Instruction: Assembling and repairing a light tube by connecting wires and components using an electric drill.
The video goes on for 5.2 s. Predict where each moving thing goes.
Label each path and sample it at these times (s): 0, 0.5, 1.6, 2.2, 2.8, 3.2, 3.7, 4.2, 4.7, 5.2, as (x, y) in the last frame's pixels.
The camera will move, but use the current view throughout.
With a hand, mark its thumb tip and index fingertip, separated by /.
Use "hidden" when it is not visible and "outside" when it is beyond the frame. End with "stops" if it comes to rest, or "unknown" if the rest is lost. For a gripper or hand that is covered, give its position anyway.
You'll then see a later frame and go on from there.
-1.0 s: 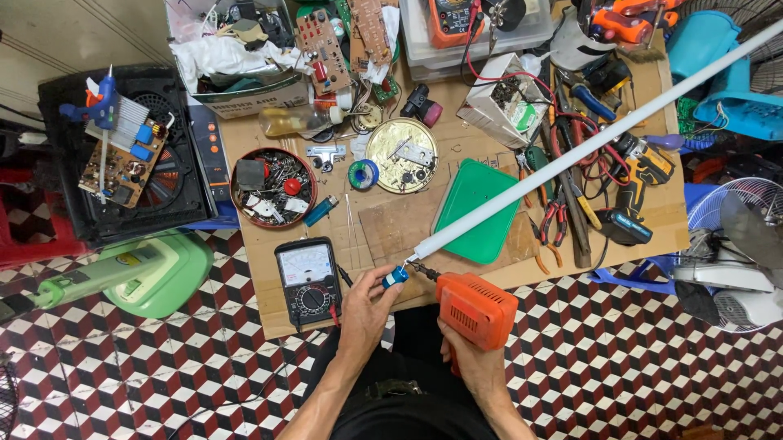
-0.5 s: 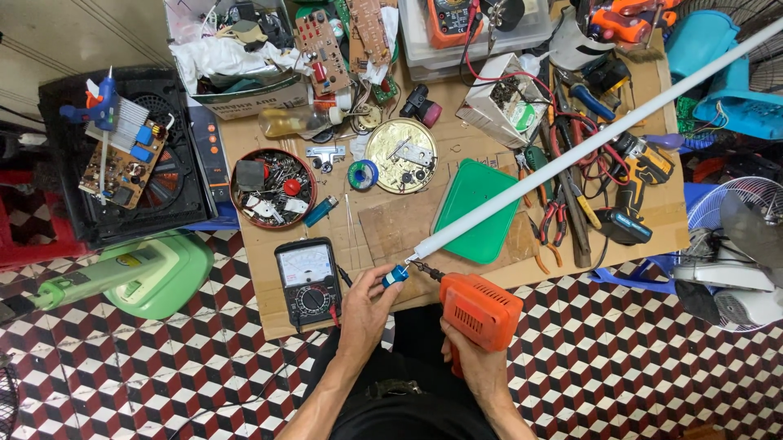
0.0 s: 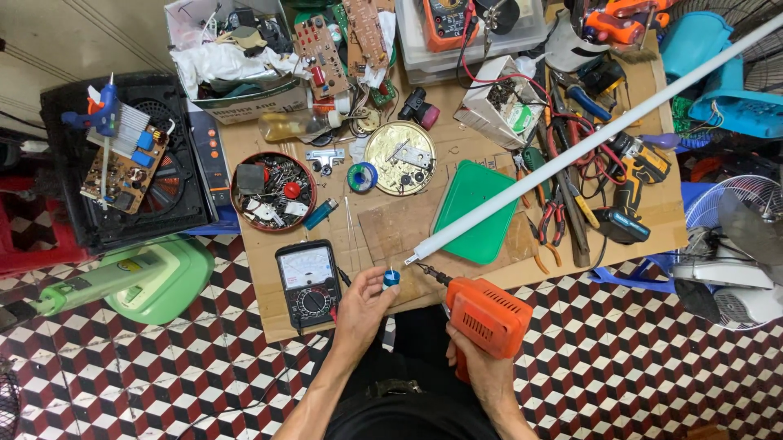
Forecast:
left hand: (396, 289)/(386, 270) (397, 275)/(400, 269) (407, 279)/(401, 254) (406, 277)/(403, 259) (406, 277)/(405, 260) stops

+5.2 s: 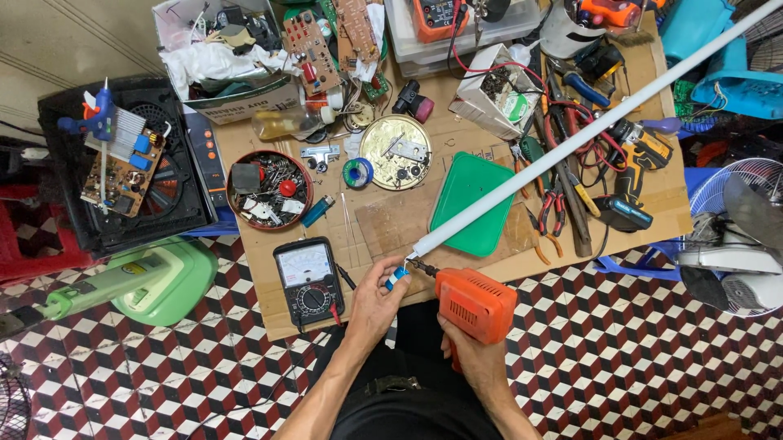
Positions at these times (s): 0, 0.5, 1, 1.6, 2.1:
orange soldering gun: (473, 306) (475, 307) (487, 311) (492, 315) (494, 315)
right hand: (441, 317)/(443, 318) (443, 318)/(444, 318) (451, 320)/(450, 324) (457, 323)/(454, 329) (457, 324)/(454, 328)

